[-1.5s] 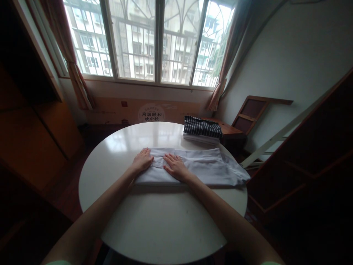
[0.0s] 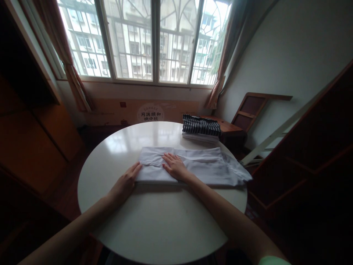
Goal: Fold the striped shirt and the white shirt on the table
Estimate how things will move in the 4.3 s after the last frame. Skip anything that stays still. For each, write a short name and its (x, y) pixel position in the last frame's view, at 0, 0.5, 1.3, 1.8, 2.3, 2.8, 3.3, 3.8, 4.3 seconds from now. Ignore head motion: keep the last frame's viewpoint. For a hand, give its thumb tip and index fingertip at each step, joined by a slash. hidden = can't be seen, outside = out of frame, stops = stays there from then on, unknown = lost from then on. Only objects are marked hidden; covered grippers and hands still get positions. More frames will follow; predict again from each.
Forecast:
white collared shirt: (189, 166) (188, 166) (185, 171) stops
left hand: (130, 180)/(142, 165) (133, 181)/(145, 171) (145, 152)/(144, 154) (145, 151)/(144, 153) (143, 152)/(139, 156) stops

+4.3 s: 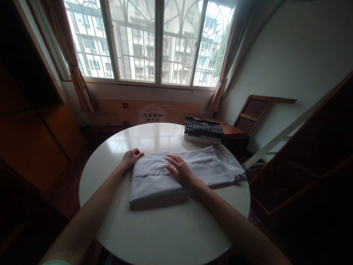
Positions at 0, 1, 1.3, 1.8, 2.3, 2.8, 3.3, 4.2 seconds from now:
left hand: (143, 154)/(140, 156) (143, 153)/(140, 156) (142, 153)/(139, 156) (167, 167)/(167, 158) (169, 170)/(168, 160) (170, 169)/(170, 161) (163, 170)/(167, 162) (161, 169)/(165, 161)
right hand: (169, 167)/(165, 160) (168, 169)/(163, 164) (168, 169)/(163, 164) (168, 167)/(163, 163) (197, 161)/(194, 156) (211, 158)/(219, 153) (205, 154)/(205, 154) (210, 153)/(212, 155)

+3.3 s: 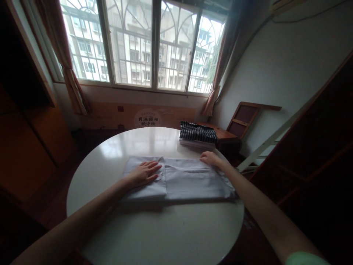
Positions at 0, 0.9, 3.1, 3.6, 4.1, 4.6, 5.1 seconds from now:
white collared shirt: (178, 180) (176, 179) (163, 170) (162, 174) (163, 166) stops
left hand: (159, 176)/(162, 167) (157, 175)/(161, 166) (182, 200)/(187, 197) (170, 206)/(178, 207) (140, 166)/(147, 176) (148, 169)/(146, 178) (147, 167)/(148, 172)
right hand: (200, 159)/(201, 159) (205, 157)/(207, 159) (145, 141)/(149, 143) (175, 142)/(174, 147) (188, 161)/(183, 168) (183, 168)/(184, 168) (184, 176)/(182, 176)

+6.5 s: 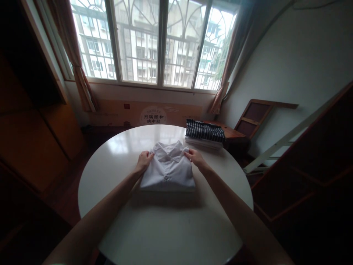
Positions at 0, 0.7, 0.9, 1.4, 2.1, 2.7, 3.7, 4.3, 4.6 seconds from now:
left hand: (154, 154)/(152, 158) (149, 150)/(150, 153) (146, 150)/(147, 151) (149, 152)/(147, 147) (146, 157)/(145, 157) (149, 175)/(147, 175) (150, 171)/(147, 175) (150, 174)/(146, 179) (150, 175)/(147, 181)
right hand: (181, 155)/(183, 158) (181, 158)/(181, 157) (181, 157)/(181, 156) (183, 158)/(185, 157) (186, 159)/(188, 162) (188, 171)/(187, 169) (185, 171)/(186, 173) (187, 174)/(186, 176) (187, 175)/(187, 177)

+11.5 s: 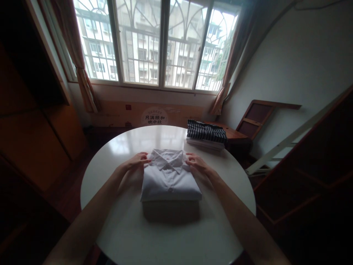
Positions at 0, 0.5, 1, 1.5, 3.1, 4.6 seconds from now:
left hand: (151, 161)/(150, 160) (150, 162)/(153, 157) (151, 160)/(152, 153) (155, 151)/(157, 151) (152, 153)/(149, 156) (153, 151)/(149, 155)
right hand: (186, 162)/(187, 161) (185, 161)/(180, 158) (185, 159)/(182, 155) (180, 154)/(177, 152) (182, 153)/(183, 154) (180, 157)/(186, 162)

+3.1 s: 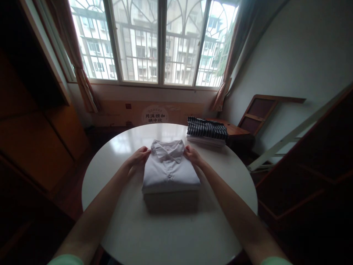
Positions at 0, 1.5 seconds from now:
right hand: (183, 151)/(183, 151) (181, 154)/(187, 159)

